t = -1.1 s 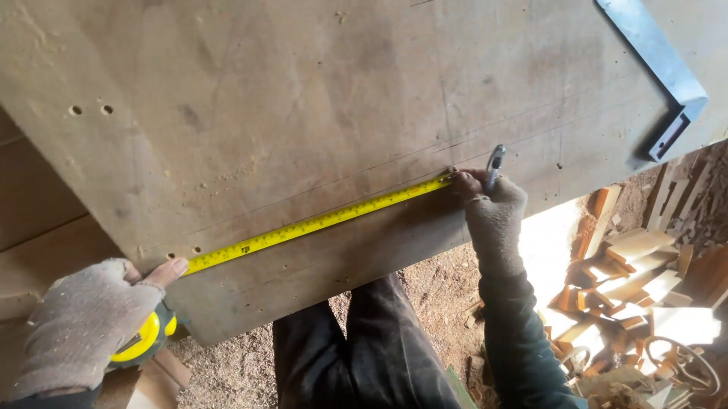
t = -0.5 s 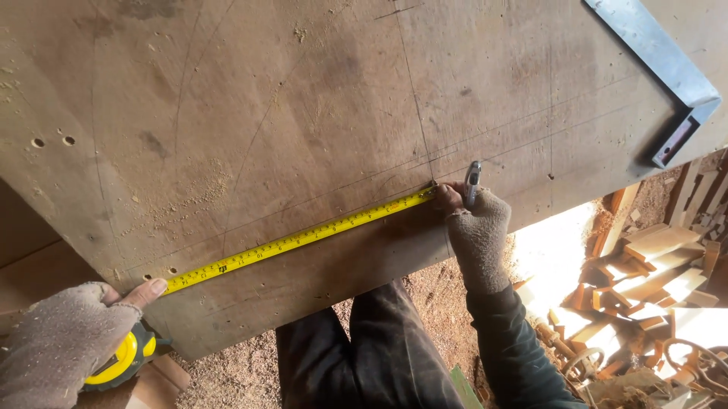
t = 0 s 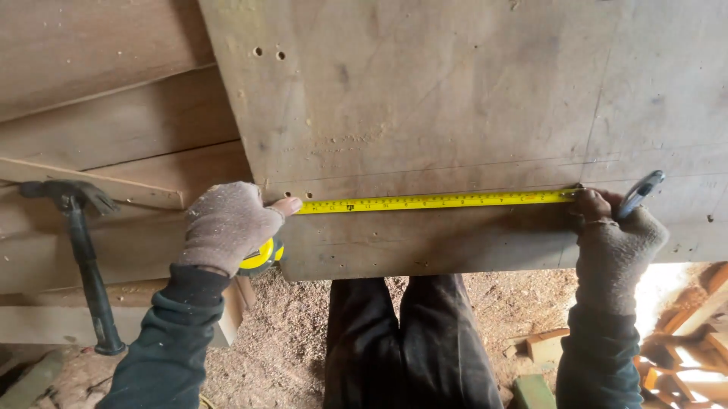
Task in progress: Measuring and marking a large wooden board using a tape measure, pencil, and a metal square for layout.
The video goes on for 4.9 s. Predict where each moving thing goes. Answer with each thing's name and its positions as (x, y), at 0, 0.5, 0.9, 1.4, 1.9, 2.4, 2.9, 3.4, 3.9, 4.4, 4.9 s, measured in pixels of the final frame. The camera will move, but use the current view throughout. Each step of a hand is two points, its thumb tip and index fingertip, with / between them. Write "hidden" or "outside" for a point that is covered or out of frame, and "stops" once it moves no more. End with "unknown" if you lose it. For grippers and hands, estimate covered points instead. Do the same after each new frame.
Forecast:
yellow tape measure: (260, 253) (261, 255) (262, 255) (259, 253) (259, 255) (260, 253) (260, 254) (261, 254) (262, 255) (268, 271) (267, 269)
gray pencil: (637, 195) (490, 241) (462, 216) (538, 224) (522, 224) (455, 212) (449, 208) (447, 211) (447, 217) (446, 223) (444, 223)
left hand: (298, 199)/(272, 217) (296, 197)/(264, 205) (295, 195)/(265, 205) (296, 198)/(267, 205) (297, 199)/(266, 205) (296, 197)/(266, 207) (294, 198)/(264, 208) (294, 198)/(265, 207) (294, 196)/(265, 205) (299, 215)/(269, 216) (299, 217)/(268, 220)
right hand: (587, 194)/(581, 190) (464, 213)/(440, 206) (416, 192)/(404, 183) (493, 193)/(494, 189) (467, 193)/(464, 191) (403, 197)/(396, 193) (404, 196)/(396, 193) (401, 197)/(394, 194) (400, 201)/(393, 197) (412, 196)/(399, 190) (403, 201)/(395, 197)

